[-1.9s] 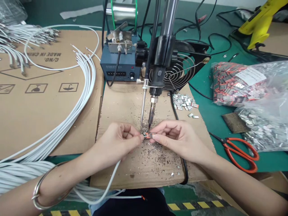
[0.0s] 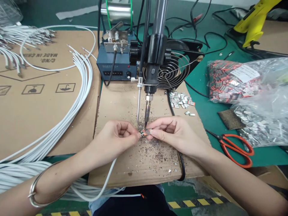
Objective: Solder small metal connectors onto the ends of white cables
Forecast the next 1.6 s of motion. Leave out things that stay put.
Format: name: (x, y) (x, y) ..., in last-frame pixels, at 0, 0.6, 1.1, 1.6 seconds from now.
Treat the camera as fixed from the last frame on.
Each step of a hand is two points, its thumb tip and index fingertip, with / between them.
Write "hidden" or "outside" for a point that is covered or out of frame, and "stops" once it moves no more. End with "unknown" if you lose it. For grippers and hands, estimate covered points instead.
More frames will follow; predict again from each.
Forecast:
white cable: (109, 175) (149, 172) (167, 205) outside
small metal connector with orange insert: (147, 133) (165, 164) (190, 206) outside
left hand: (143, 137)/(139, 143) (157, 186)/(154, 182) outside outside
right hand: (146, 134)/(146, 132) (169, 168)/(162, 164) outside/(184, 203) outside

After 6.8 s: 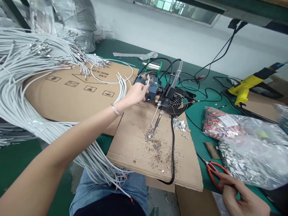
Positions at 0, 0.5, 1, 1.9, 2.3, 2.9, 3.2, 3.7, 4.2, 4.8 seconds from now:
white cable: (147, 83) (154, 168) (153, 179) (155, 177) (155, 173) (155, 176) (154, 172) (150, 168) (152, 171) (154, 175)
orange-handled scissors: hidden (223, 173) (223, 173) (223, 173) (223, 173) (223, 173) (223, 173) (215, 171) (201, 195) (171, 202)
left hand: (150, 87)/(149, 92) (160, 182)/(153, 194) (158, 185)/(149, 188) (153, 179)/(155, 185) (161, 178)/(151, 185) (157, 181)/(150, 188) (160, 177)/(149, 180) (152, 172)/(153, 168) (156, 172)/(150, 177) (160, 179)/(152, 182)

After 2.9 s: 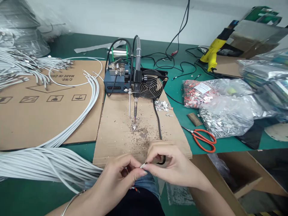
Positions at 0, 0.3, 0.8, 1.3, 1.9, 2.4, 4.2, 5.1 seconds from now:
white cable: (142, 166) (141, 163) (136, 161) (138, 163) (140, 167) (141, 170) (140, 157) (139, 165)
orange-handled scissors: (202, 138) (202, 138) (201, 137) (189, 165) (165, 182) (165, 185) (191, 170) (166, 181)
left hand: (145, 170)/(140, 180) (147, 165)/(138, 172) (139, 164)/(139, 159) (141, 162)/(138, 169) (145, 168)/(140, 173) (144, 173)/(141, 178) (141, 159)/(146, 163) (137, 166)/(145, 172)
right hand: (144, 168)/(150, 171) (142, 160)/(145, 171) (205, 143)/(204, 139) (186, 170)/(180, 161) (165, 191)/(157, 179) (166, 194)/(157, 183) (184, 170)/(184, 164) (166, 189)/(162, 186)

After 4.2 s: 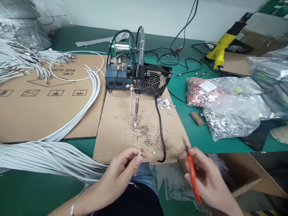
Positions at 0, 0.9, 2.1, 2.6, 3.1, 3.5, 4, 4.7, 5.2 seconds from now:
white cable: (140, 154) (139, 163) (136, 158) (139, 155) (140, 159) (140, 158) (142, 161) (139, 164) (144, 168)
orange-handled scissors: (192, 169) (165, 179) hidden (164, 179) (161, 179) (164, 182) (162, 179) (202, 134) (203, 136)
left hand: (141, 157)/(145, 160) (137, 163)/(145, 170) (147, 165)/(137, 173) (146, 158)/(145, 161) (148, 164)/(143, 167) (149, 163)/(144, 167) (150, 166)/(148, 170) (145, 169)/(138, 172) (151, 175)/(142, 177)
right hand: (184, 169)/(184, 163) (165, 187)/(161, 184) unknown

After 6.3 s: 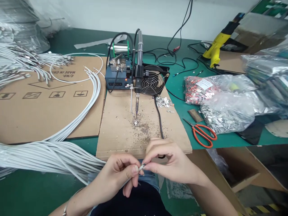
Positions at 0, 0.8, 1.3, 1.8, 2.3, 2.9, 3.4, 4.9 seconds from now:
white cable: (141, 168) (115, 158) (112, 144) (113, 142) (115, 141) (116, 140) (116, 138) (117, 136)
small metal connector with orange insert: hidden hidden (170, 102) (152, 120) (139, 118) (138, 117) stops
left hand: (146, 169)/(142, 180) (130, 141)/(125, 146) (132, 122)/(127, 127) (134, 122)/(132, 124) (134, 122)/(133, 124) stops
right hand: (142, 167)/(142, 169) (179, 103)/(176, 105) (172, 104)/(170, 104) (149, 124)/(151, 123) (137, 118)/(136, 119) (136, 118)/(138, 118) stops

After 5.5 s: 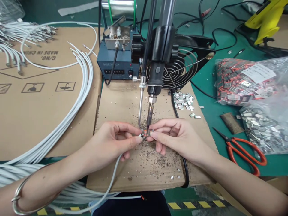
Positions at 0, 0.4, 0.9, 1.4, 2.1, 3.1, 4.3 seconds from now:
white cable: (114, 175) (110, 178) (110, 179) (110, 179) (110, 180) (111, 180) (113, 181)
left hand: (145, 141)/(142, 139) (145, 141)/(142, 144) (146, 140)/(142, 144) (144, 139)/(140, 144) stops

